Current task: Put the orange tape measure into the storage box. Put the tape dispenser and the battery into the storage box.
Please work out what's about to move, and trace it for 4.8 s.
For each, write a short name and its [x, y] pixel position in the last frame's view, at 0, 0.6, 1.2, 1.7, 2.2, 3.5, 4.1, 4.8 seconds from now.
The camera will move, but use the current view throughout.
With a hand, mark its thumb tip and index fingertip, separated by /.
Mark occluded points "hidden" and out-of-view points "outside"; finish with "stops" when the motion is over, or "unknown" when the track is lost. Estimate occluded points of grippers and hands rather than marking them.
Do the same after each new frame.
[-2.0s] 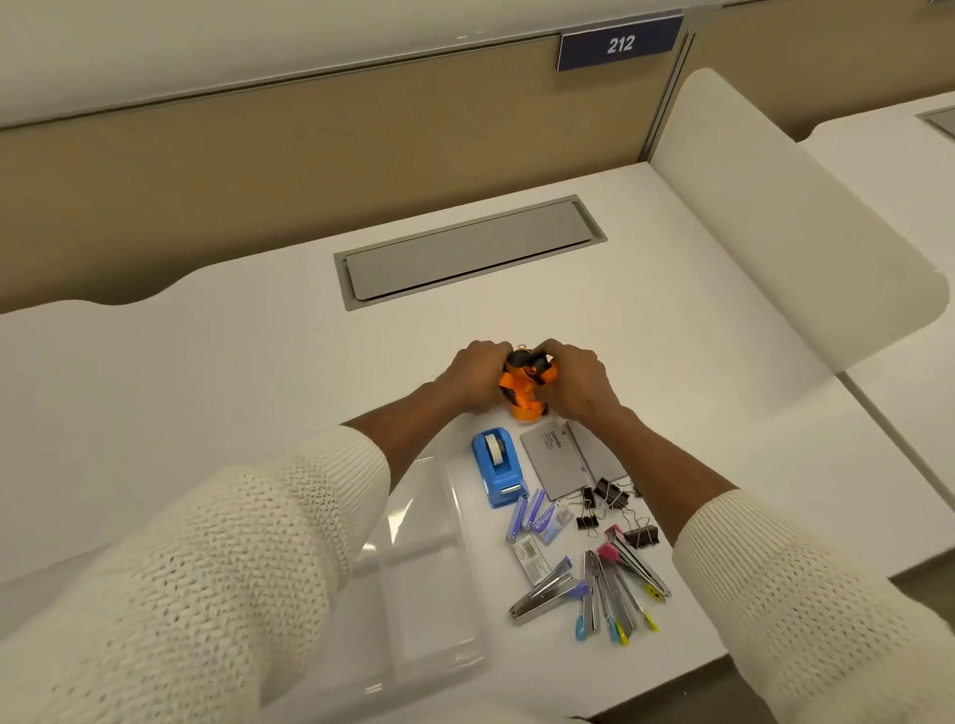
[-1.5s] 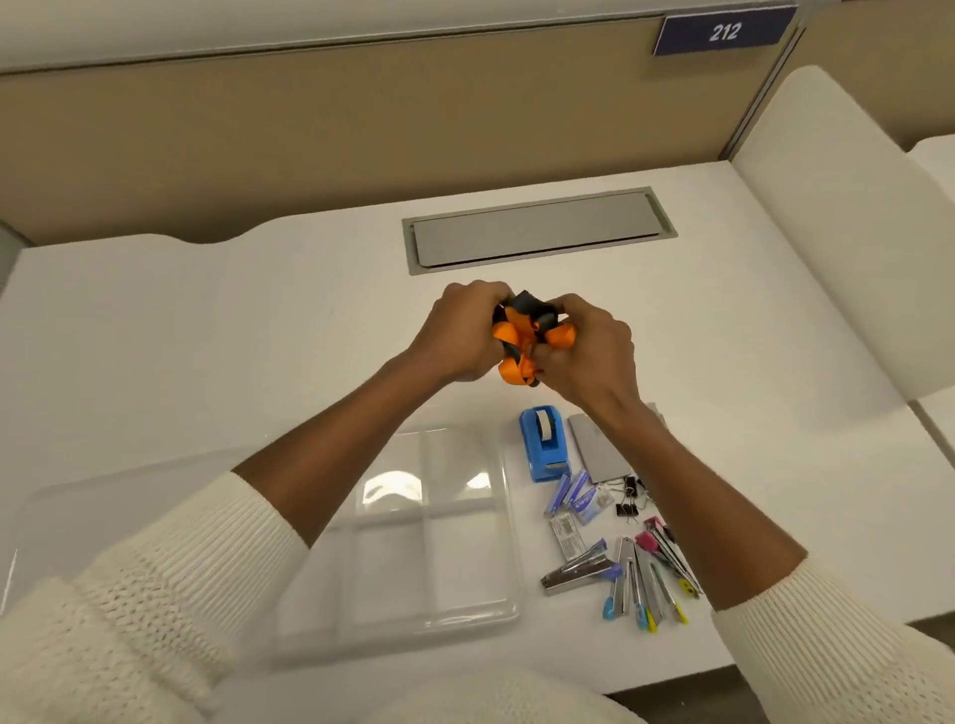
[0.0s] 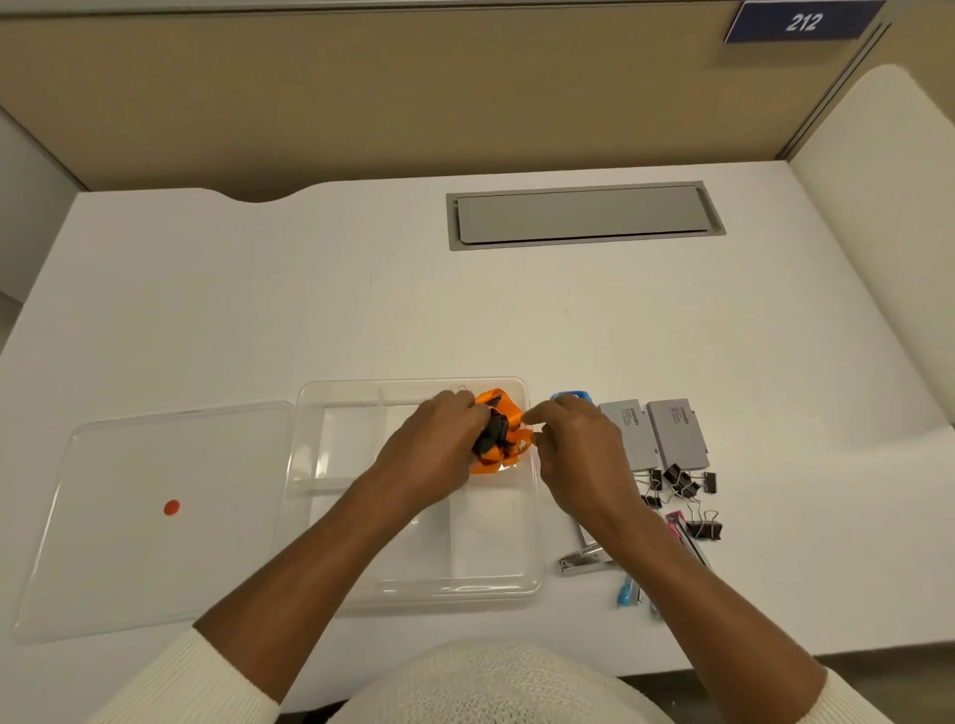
blue tape dispenser: [571, 397] [571, 397] [589, 434] [589, 441] [588, 438] [338, 433] [346, 436] [350, 445]
flat gray cases: [630, 433] [630, 433] [621, 428] [624, 419] [685, 428] [412, 414] [402, 426] [393, 429]
left hand: [470, 449]/[479, 427] [481, 438]/[483, 424] [578, 446]/[583, 392] [581, 462]/[594, 402] [580, 462]/[593, 398] [330, 472]/[344, 379] [339, 477]/[354, 395] [350, 487]/[356, 419]
right hand: [541, 437]/[524, 421] [505, 465]/[488, 436] [616, 431]/[649, 422] [617, 419]/[639, 411] [667, 426]/[702, 421] [403, 408]/[437, 367] [391, 429]/[416, 392] [403, 443]/[415, 421]

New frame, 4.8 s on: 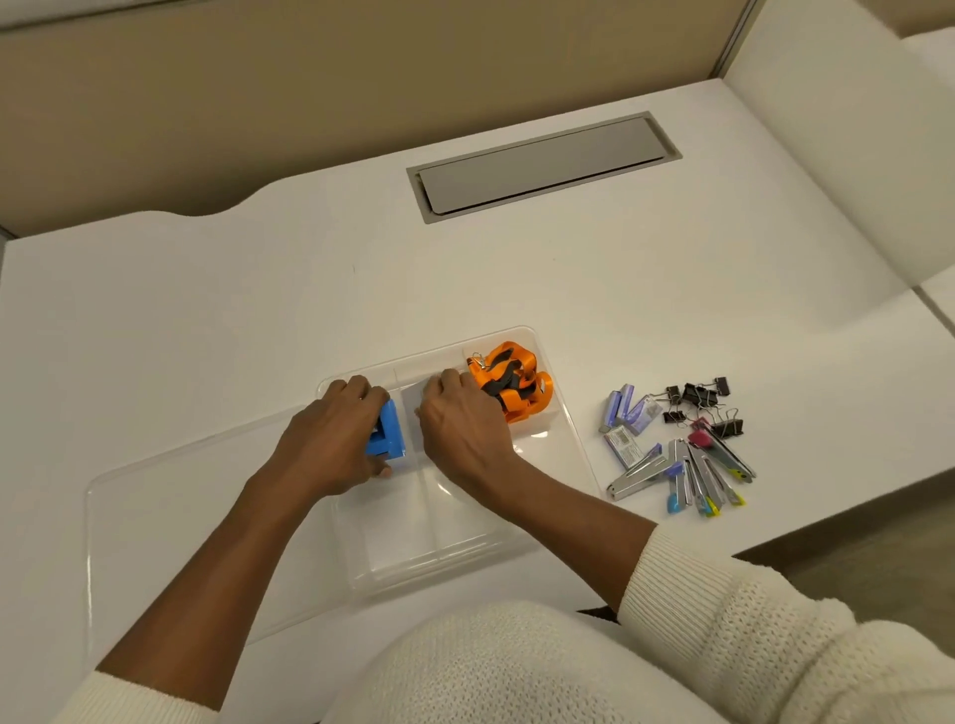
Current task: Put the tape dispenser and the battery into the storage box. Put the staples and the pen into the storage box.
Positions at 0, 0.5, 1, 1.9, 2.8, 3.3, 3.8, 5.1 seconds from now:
flat gray cases: [419, 406] [440, 411] stops
small purple staple boxes: [627, 419] [627, 419] [634, 418] [610, 382] [553, 470] [546, 457] stops
left hand: [398, 467]/[385, 403] [611, 407]/[588, 383] [640, 409]/[619, 388] [599, 367]/[593, 338] [552, 468]/[527, 430] [688, 465]/[655, 430] [715, 498]/[642, 429] [704, 483]/[647, 434]
right hand: [436, 415]/[442, 392] [630, 413]/[639, 389] [608, 463]/[643, 411] [610, 431]/[629, 392] [575, 475]/[558, 436] [709, 461]/[751, 439] [703, 492]/[734, 457] [718, 483]/[722, 469]

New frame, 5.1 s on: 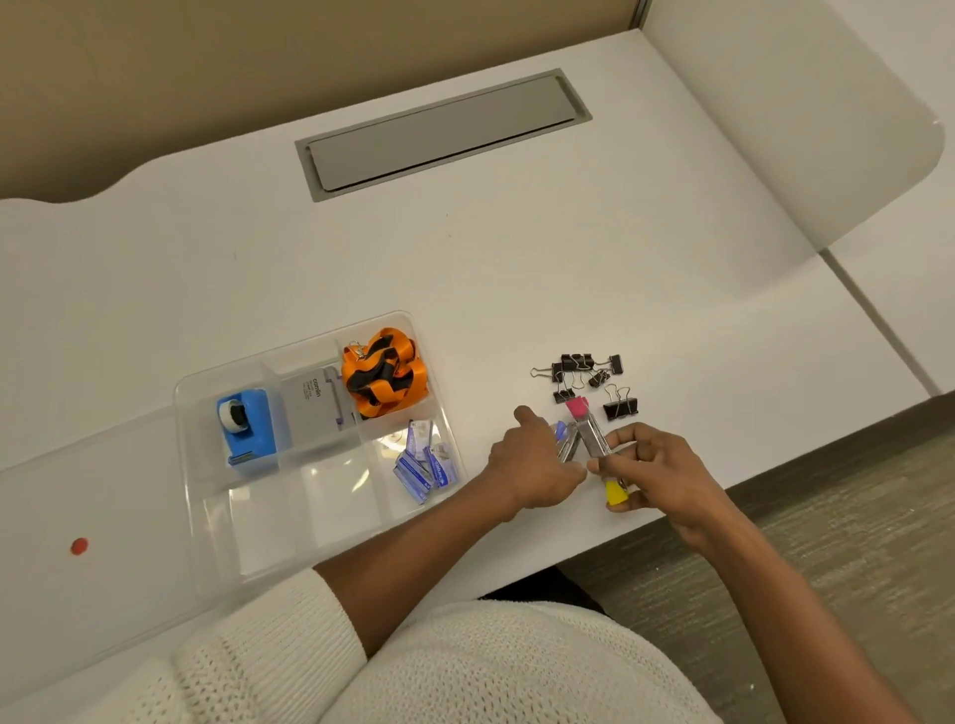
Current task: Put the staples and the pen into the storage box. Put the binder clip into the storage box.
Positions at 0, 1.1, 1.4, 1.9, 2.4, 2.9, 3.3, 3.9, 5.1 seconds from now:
bunch of colorful metal staplers: [588, 443] [310, 498] [306, 495] [321, 489] [324, 472] stops
bunch of black binder clips: [588, 379] [588, 379] [588, 379] [588, 379] [588, 379] [588, 379] [600, 378] [597, 378] [527, 354]
left hand: [578, 468]/[530, 419] [334, 502]/[285, 469] [334, 505]/[307, 477] [330, 529]/[309, 479] [439, 447]/[423, 423] [578, 435]/[568, 340] [574, 402]/[580, 367] [548, 382]/[570, 365] [510, 370]/[530, 364]
right hand: [588, 468]/[600, 452] [331, 500]/[358, 498] [319, 482]/[359, 480] [351, 509]/[356, 480] [532, 427]/[554, 381] [590, 414]/[627, 345] [590, 391]/[605, 370] [595, 385]/[593, 365] [613, 382]/[616, 370]

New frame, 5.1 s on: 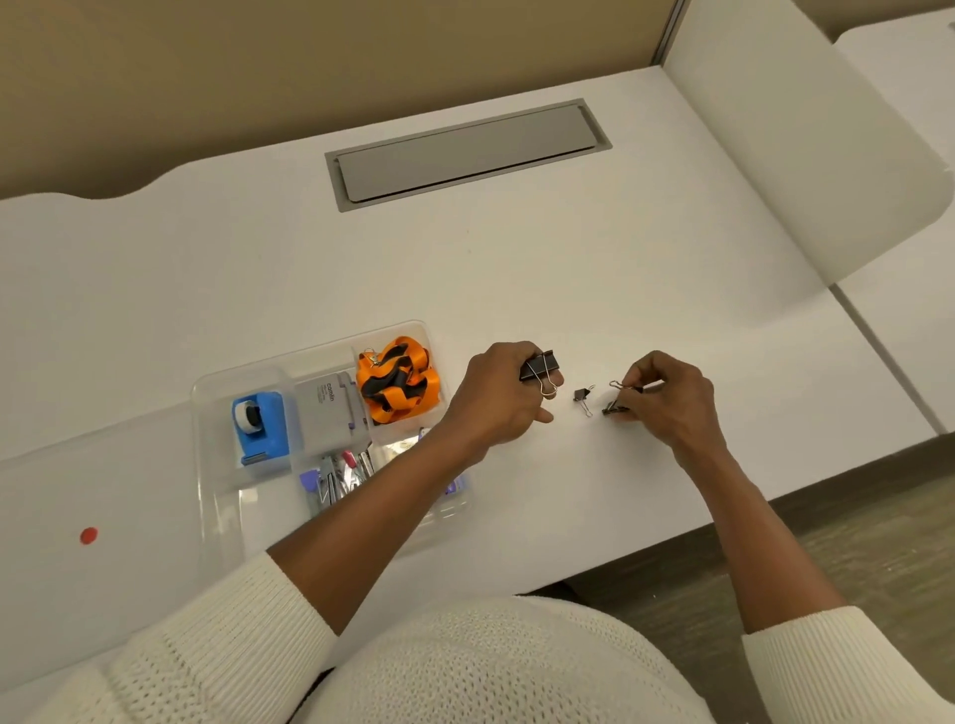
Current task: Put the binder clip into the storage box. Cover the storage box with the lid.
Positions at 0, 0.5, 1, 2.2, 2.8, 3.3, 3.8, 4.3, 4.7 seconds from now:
bunch of black binder clips: [543, 370] [495, 388] [457, 399] [261, 505] [262, 528] stops
clear plastic lid with red dot: [88, 536] [88, 536] [88, 536] [88, 536] [88, 536] [88, 536] [88, 532] [26, 555] [14, 494]
left hand: [526, 385]/[546, 380] [492, 399]/[502, 398] [449, 414]/[461, 406] [254, 541]/[236, 491] [136, 525]/[125, 529] outside [7, 561]/outside outside outside
right hand: [625, 402]/[628, 391] [620, 389]/[608, 395] [570, 405]/[576, 402] [246, 507]/[234, 474] [219, 478]/[193, 472] [91, 529]/[113, 470] [99, 570]/[146, 483] outside/[58, 486] outside/[9, 434]

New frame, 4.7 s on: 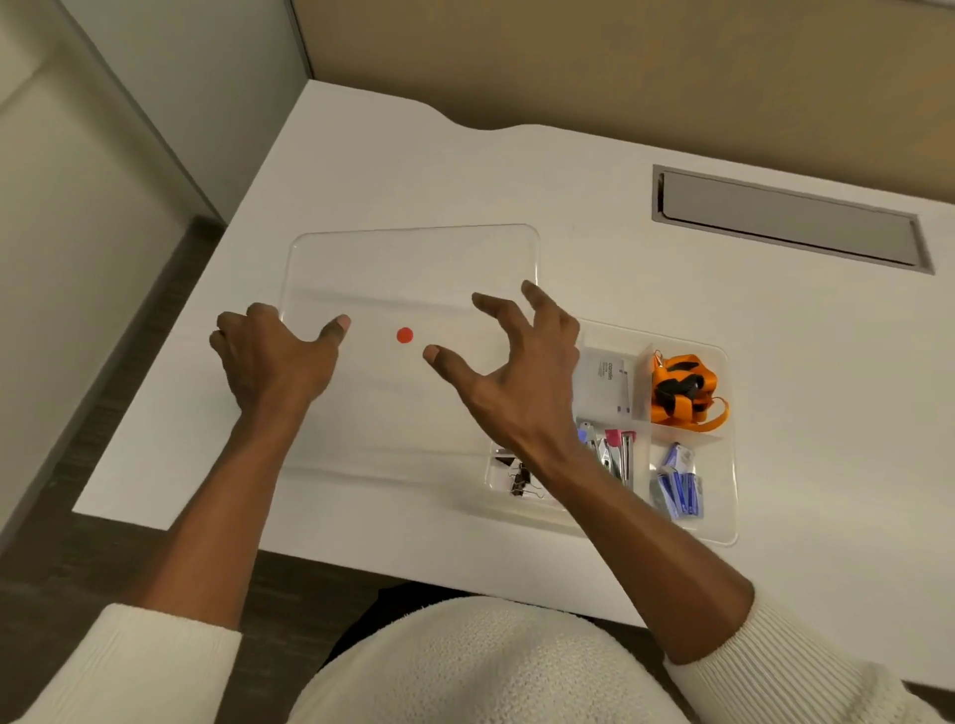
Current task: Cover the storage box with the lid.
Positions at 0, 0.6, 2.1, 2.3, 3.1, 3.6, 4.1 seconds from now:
clear plastic lid with red dot: [404, 336] [615, 418] stops
left hand: [346, 320]/[276, 322] [554, 400]/[499, 377] [602, 453]/[538, 360] [606, 450]/[537, 361] [611, 414]/[544, 318] stops
right hand: [433, 346]/[476, 295] [687, 437]/[714, 402] [651, 448]/[712, 392] [650, 448]/[704, 393] [649, 444]/[701, 391] [647, 417]/[721, 355] [651, 419]/[720, 354]

